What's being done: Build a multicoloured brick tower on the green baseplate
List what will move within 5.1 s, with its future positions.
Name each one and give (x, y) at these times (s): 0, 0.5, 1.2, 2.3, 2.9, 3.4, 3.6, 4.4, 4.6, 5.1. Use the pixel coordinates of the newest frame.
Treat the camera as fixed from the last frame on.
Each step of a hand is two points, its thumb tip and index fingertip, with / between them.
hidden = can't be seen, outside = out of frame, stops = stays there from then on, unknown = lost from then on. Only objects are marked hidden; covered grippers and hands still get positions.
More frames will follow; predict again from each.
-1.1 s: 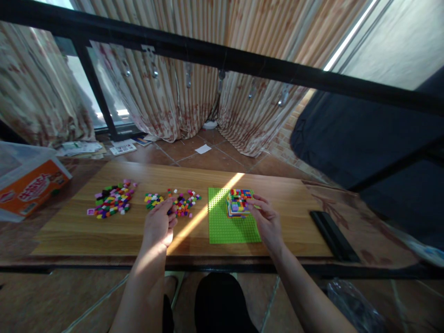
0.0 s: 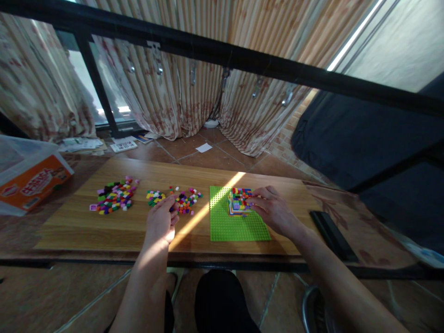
handful of small multicoloured bricks: hidden hidden hidden (192, 212) (214, 220) (216, 226) (211, 222) stops
small purple brick: hidden hidden hidden hidden (220, 212) (248, 219) (261, 211) (255, 206) stops
left hand: (179, 196)/(179, 197) (180, 196)/(179, 198) (180, 198)/(179, 198) (192, 201)/(196, 198) (200, 198)/(220, 198) (212, 206)/(226, 208) (213, 208)/(219, 208) stops
right hand: (250, 205)/(244, 205) (254, 205)/(251, 202) (252, 203)/(249, 200) (267, 209)/(264, 200) (225, 218)/(221, 211) (251, 220)/(246, 219) (263, 213)/(260, 214) (255, 205)/(255, 210) stops

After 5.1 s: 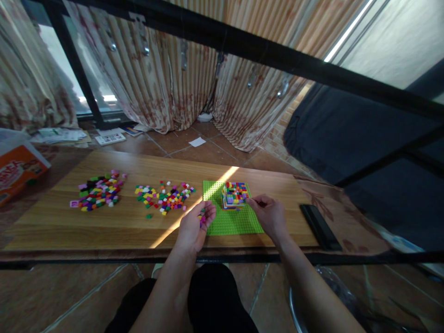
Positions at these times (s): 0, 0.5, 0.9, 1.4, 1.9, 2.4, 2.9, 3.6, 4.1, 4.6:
handful of small multicoloured bricks: (203, 217) (203, 217) (203, 217) (203, 216) (203, 218) (203, 218) (203, 218) (209, 219) (213, 224) hidden
small green brick: hidden hidden hidden hidden hidden hidden hidden (213, 209) (220, 212) (225, 212)
left hand: (205, 204)/(209, 203) (206, 203)/(208, 203) (205, 203)/(209, 203) (205, 203)/(209, 203) (206, 205)/(210, 204) (205, 204)/(209, 203) (206, 204)/(209, 203) (200, 195)/(220, 198) (208, 197)/(230, 202) (228, 212)/(224, 218)
right hand: (248, 199)/(249, 206) (249, 199)/(250, 205) (248, 198)/(251, 205) (246, 196)/(251, 203) (244, 194)/(250, 201) (254, 191)/(253, 200) (247, 192)/(247, 199) (241, 210)/(235, 208) (222, 215)/(218, 211) (229, 215)/(222, 213)

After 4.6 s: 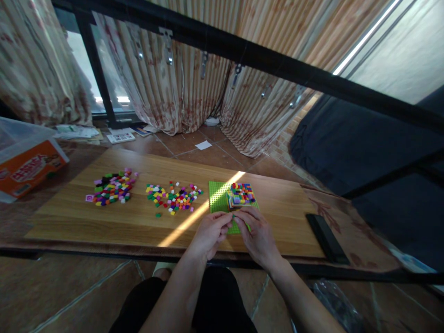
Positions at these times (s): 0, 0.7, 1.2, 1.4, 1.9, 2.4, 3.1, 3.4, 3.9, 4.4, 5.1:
small green brick: (233, 216) (252, 199) (251, 198) (251, 198) (251, 199) (250, 197) hidden hidden hidden hidden hidden
small yellow brick: hidden hidden hidden hidden hidden hidden hidden hidden hidden (217, 218) (228, 210)
left hand: (237, 216)/(232, 221) (234, 214)/(234, 218) (232, 215)/(233, 217) (232, 214)/(232, 217) (233, 215)/(233, 218) (234, 216)/(233, 219) (233, 215)/(232, 219) (232, 216)/(231, 219) (232, 214)/(230, 219) (201, 196)/(226, 197) (224, 207)/(226, 213)
right hand: (237, 218)/(230, 216) (256, 203)/(251, 201) (254, 200)/(250, 199) (254, 201)/(251, 202) (254, 203)/(249, 202) (254, 202)/(248, 203) (260, 199)/(257, 196) (253, 192)/(251, 192) (250, 193)/(249, 196) (239, 216)/(233, 212) (233, 215)/(229, 211)

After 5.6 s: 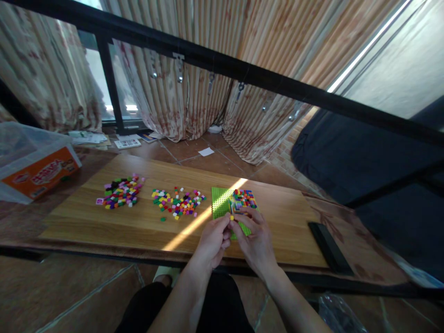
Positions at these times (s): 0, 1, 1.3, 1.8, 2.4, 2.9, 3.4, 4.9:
small yellow brick: (232, 217) (239, 218) (246, 196) (242, 195) (242, 196) hidden hidden hidden
small pink brick: hidden hidden hidden hidden hidden (229, 220) (233, 220) (247, 197)
right hand: (234, 222)/(231, 218) (243, 219)/(241, 220) (249, 196)/(247, 197) (245, 193)/(244, 194) (245, 198)/(239, 199) (249, 200)/(244, 196) (235, 223)/(232, 222) (248, 200)/(243, 200)

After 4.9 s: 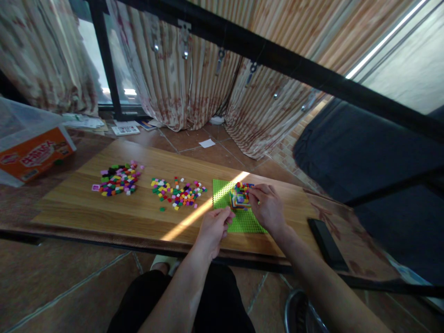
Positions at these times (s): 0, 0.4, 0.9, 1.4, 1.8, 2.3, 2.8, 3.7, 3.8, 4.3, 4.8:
small magenta brick: hidden hidden hidden (228, 222) (228, 223) (238, 217) (243, 213) (251, 185) (249, 184) (246, 185) (245, 185)
left hand: (235, 205)/(235, 218) (233, 207)/(233, 218) (218, 201)/(224, 209) (207, 193)/(232, 198) (210, 193)/(234, 197) (243, 215)/(239, 223) (241, 212)/(241, 222) (236, 212)/(238, 218) stops
right hand: (250, 194)/(245, 193) (249, 194)/(243, 196) (257, 196)/(251, 195) (236, 223)/(230, 219) (229, 223)/(226, 222) (241, 219)/(237, 218) (250, 212)/(246, 212) (253, 186)/(250, 185) (252, 184)/(250, 183) (248, 185)/(248, 183) (246, 185)/(244, 186)

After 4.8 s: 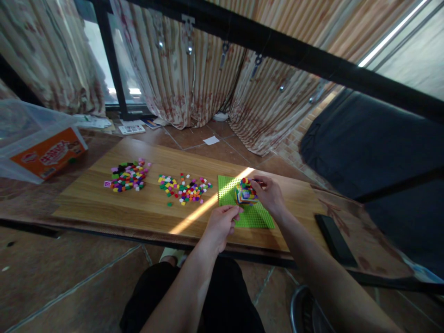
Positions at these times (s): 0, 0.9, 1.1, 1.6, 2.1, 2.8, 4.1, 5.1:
left hand: (242, 207)/(243, 211) (233, 204)/(236, 210) (224, 199)/(227, 206) (160, 236)/(166, 238) (177, 228)/(182, 231) (183, 228)/(184, 233) (148, 183)/(154, 187) (157, 178)/(155, 183)
right hand: (251, 180)/(249, 182) (258, 179)/(258, 175) (233, 184)/(229, 176) (177, 201)/(186, 181) (180, 195)/(184, 190) (182, 195)/(191, 192) (183, 194)/(188, 195) (176, 201)/(185, 194)

